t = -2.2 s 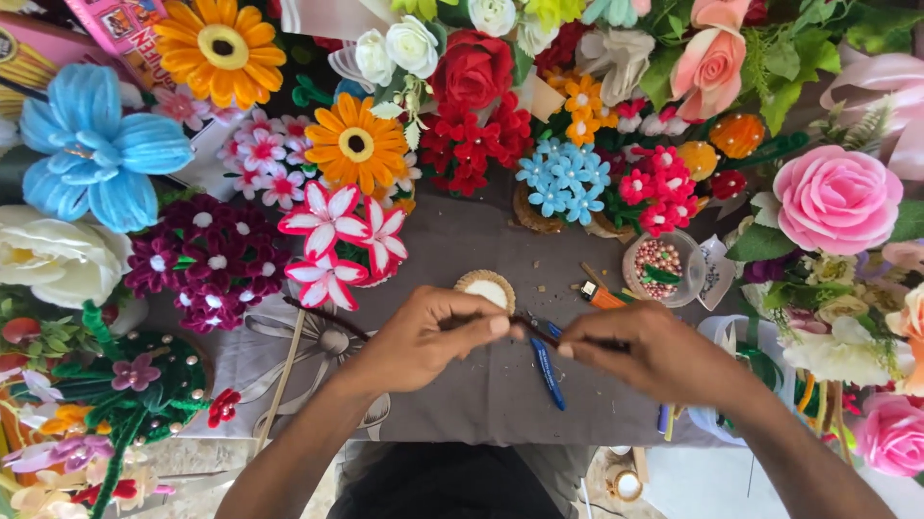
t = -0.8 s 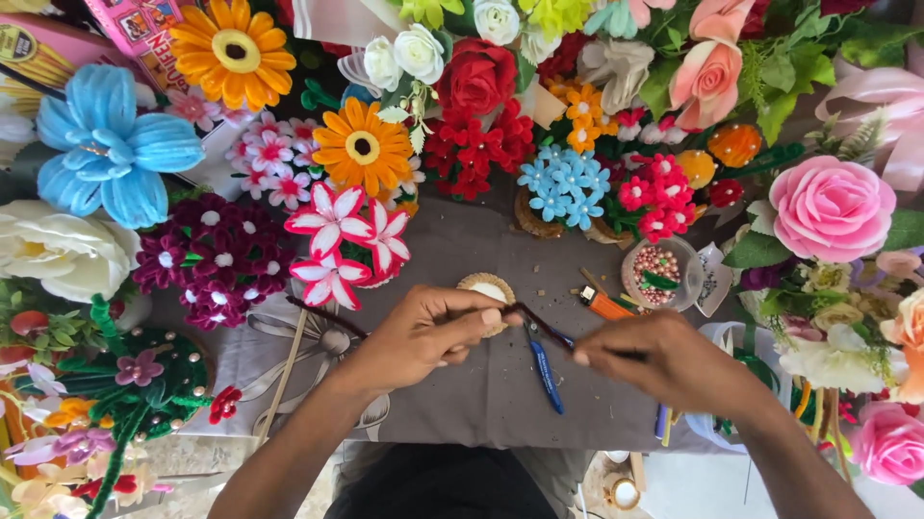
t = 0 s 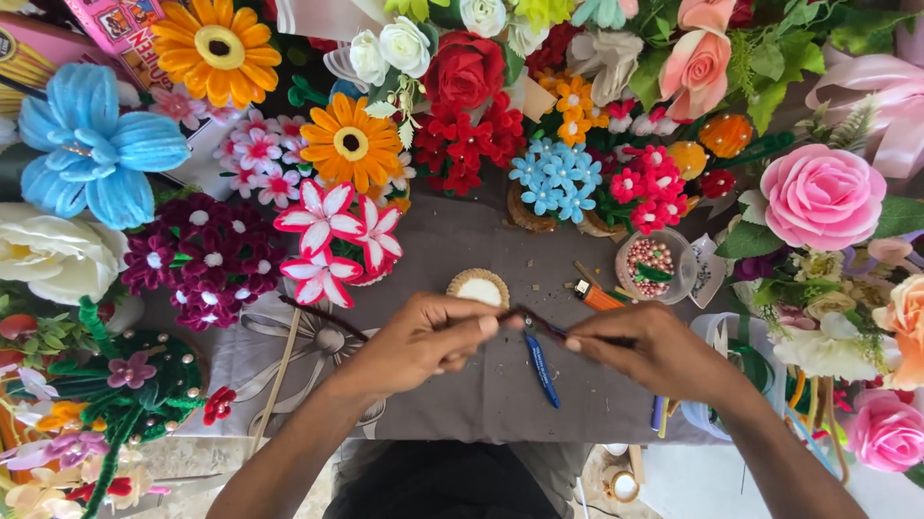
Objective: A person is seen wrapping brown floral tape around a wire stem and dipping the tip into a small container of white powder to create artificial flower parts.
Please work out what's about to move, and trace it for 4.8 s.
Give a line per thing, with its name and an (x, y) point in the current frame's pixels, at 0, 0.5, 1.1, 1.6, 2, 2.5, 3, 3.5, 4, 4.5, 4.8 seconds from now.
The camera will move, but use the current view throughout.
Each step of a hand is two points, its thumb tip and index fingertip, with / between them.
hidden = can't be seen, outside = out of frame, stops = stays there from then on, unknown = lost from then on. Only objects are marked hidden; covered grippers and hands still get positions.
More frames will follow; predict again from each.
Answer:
dark brown pipe cleaner stem: (525, 313) (526, 318) (536, 334) (552, 321) (555, 309) (539, 284) (552, 350) (531, 300) (525, 299) (542, 344) (524, 286)
left hand: (490, 335)/(517, 326) (492, 332)/(515, 331) (502, 364)/(508, 381) (534, 341)/(541, 343) (545, 318)/(548, 341) (525, 287)/(537, 292) (532, 349)/(538, 371) (506, 304)/(517, 323) (503, 306)/(509, 324) (513, 353)/(525, 371) (497, 292)/(518, 303)
right hand: (577, 346)/(559, 353) (600, 371)/(577, 355) (593, 326)/(574, 316) (611, 345)/(586, 316) (612, 354)/(588, 327) (604, 357)/(582, 332) (588, 284)/(565, 281) (591, 332)/(569, 329) (589, 337)/(567, 320) (587, 306)/(563, 304) (583, 340)/(558, 339)

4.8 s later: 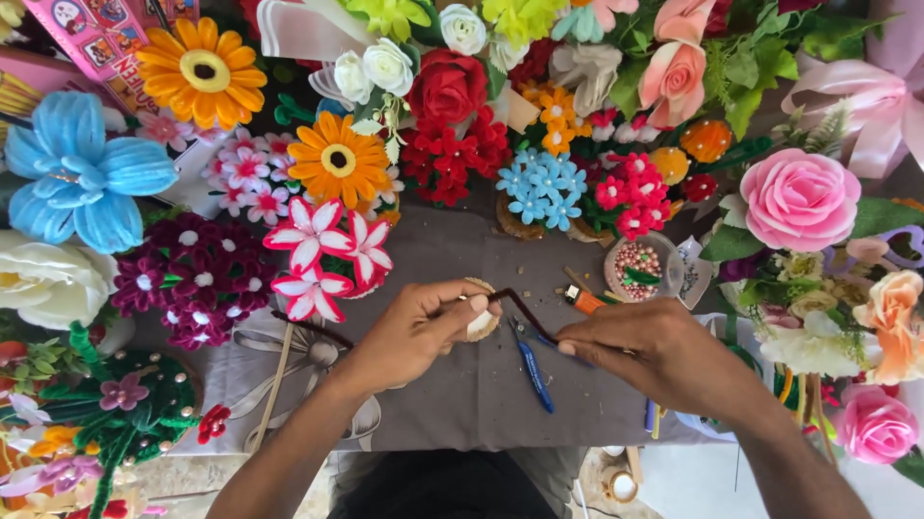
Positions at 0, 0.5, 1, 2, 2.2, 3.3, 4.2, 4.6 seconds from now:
dark brown pipe cleaner stem: (513, 296) (519, 320) (544, 378) (522, 304) (523, 306) (543, 369) (531, 339) (531, 341)
left hand: (487, 302)/(507, 312) (493, 327)/(503, 347) (503, 375)/(520, 389) (504, 312)/(526, 319) (505, 311)/(519, 316) (523, 367)/(526, 385) (516, 340)/(518, 357) (515, 343)/(521, 363)
right hand: (571, 347)/(547, 347) (576, 327)/(557, 315) (570, 322)/(549, 320) (589, 336)/(562, 326) (589, 342)/(563, 334) (582, 331)/(561, 333) (579, 327)/(558, 323) (581, 332)/(559, 334)

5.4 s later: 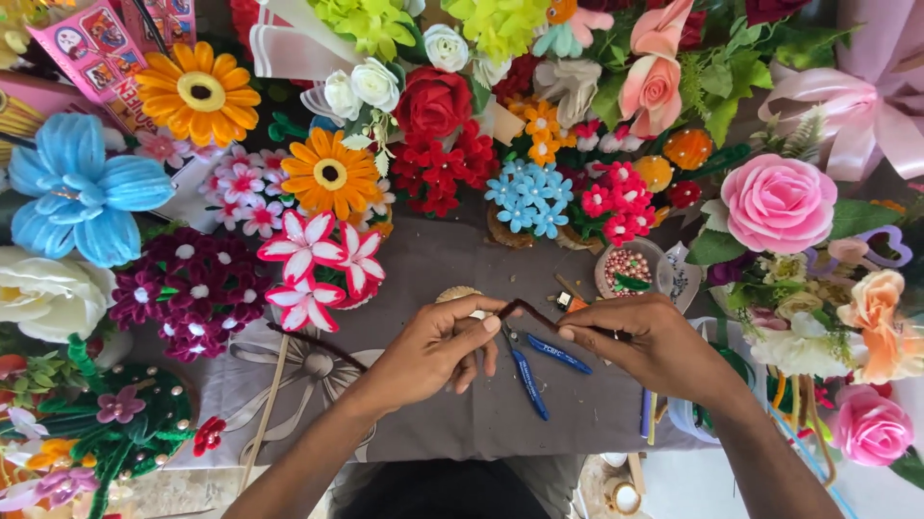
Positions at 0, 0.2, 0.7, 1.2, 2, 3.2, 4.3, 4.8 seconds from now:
dark brown pipe cleaner stem: (515, 304) (516, 305) (538, 361) (513, 306) (521, 316) (509, 313) (514, 305) (520, 313)
left hand: (497, 322)/(519, 316) (501, 318)/(520, 309) (531, 369)/(528, 389) (508, 312)/(516, 331) (511, 320)/(521, 336) (495, 322)/(503, 336) (500, 315)/(515, 326) (521, 323)/(535, 331)
right hand: (576, 332)/(550, 327) (571, 333)/(549, 325) (560, 317)/(547, 316) (567, 339)/(559, 343) (568, 333)/(558, 338) (552, 330)/(537, 335) (565, 326)/(557, 327) (568, 339)/(552, 337)

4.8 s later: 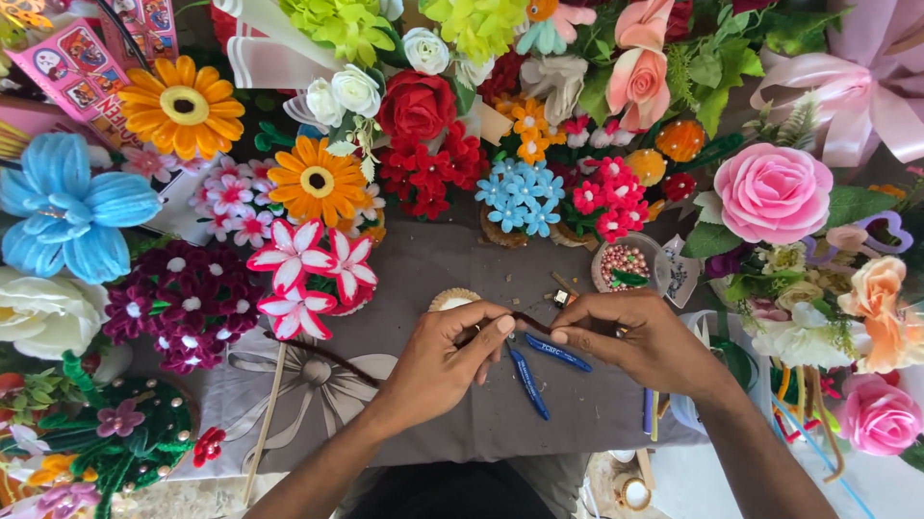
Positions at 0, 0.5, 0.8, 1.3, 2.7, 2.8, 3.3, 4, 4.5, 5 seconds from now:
dark brown pipe cleaner stem: (511, 316) (509, 347) (499, 309) (508, 358) (486, 313) (490, 319) (486, 338) (486, 375) (466, 342) (486, 361)
left hand: (511, 326)/(527, 333) (517, 349)/(511, 370) (499, 315)/(510, 325) (514, 359)/(516, 379) (494, 314)/(511, 321) (500, 321)/(518, 330) (497, 338)/(506, 353) (515, 376)/(520, 391) (494, 318)/(513, 319) (513, 330)/(526, 339)
right hand: (559, 340)/(544, 338) (534, 338)/(529, 335) (547, 338)/(537, 328) (545, 334)/(542, 337) (541, 324)/(531, 319) (547, 325)/(538, 323) (530, 330)/(528, 333) (536, 360)/(542, 366) (527, 305)/(521, 295) (542, 313)/(535, 318)

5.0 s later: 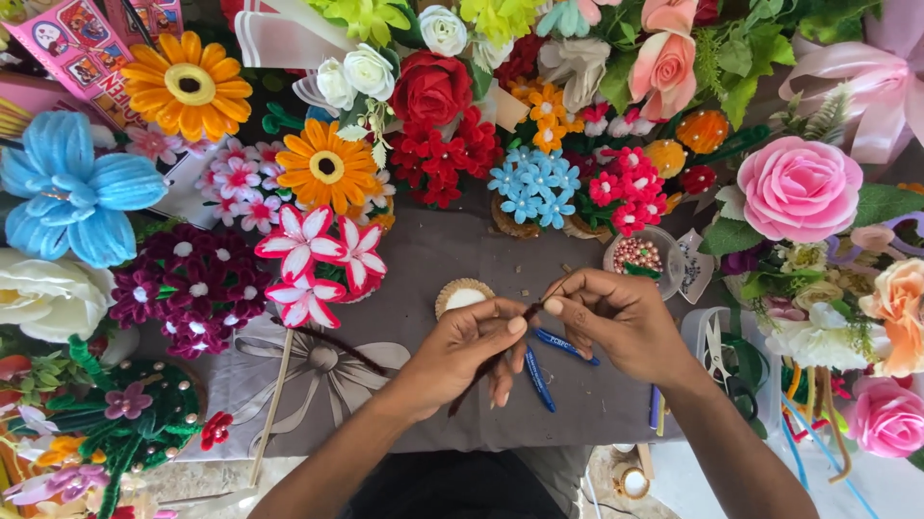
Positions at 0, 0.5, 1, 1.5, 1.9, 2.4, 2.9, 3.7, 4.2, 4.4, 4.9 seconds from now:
dark brown pipe cleaner stem: (495, 353) (500, 384) (476, 340) (490, 350) (489, 373) (483, 393) (472, 416) (486, 387) (440, 419) (431, 420) (448, 378)
left hand: (523, 322)/(536, 332) (537, 392)/(534, 407) (504, 314)/(517, 320) (514, 315)/(533, 316) (525, 330)/(537, 339) (529, 357)/(540, 380) (529, 380)/(541, 403) (503, 393)/(502, 401) (479, 434)/(463, 439) (461, 436)/(453, 440) (396, 400)/(342, 363)
right hand: (553, 305)/(546, 311) (552, 383)/(557, 393) (521, 310)/(518, 302) (533, 298)/(530, 291) (545, 322)/(538, 318) (555, 349)/(545, 346) (558, 374)/(544, 370) (551, 398)/(540, 388) (546, 433)/(522, 426) (538, 438)/(516, 431) (555, 425)/(551, 416)

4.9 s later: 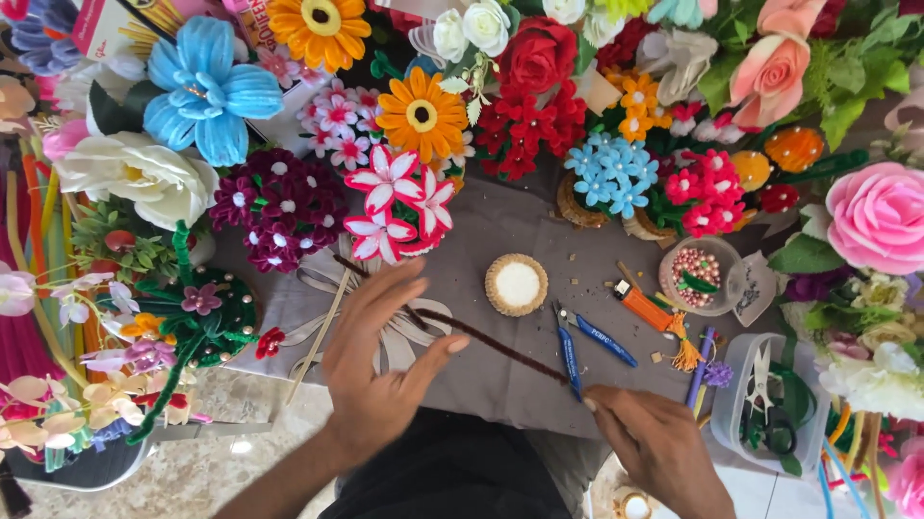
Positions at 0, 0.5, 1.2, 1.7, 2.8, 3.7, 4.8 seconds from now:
dark brown pipe cleaner stem: (494, 345) (504, 358) (488, 387) (470, 359) (474, 366) (468, 372) (416, 372)
left hand: (462, 337)/(422, 291) (465, 320)/(441, 272) (531, 399)/(525, 409) (531, 373)/(510, 378) (539, 395)/(522, 395) (538, 407)/(503, 409) (480, 392)/(448, 402)
right hand: (593, 410)/(591, 400) (561, 434)/(556, 434) (568, 425)/(544, 386) (572, 386)/(561, 380) (569, 402)/(587, 422) (555, 408)/(578, 428) (534, 425)/(525, 411)

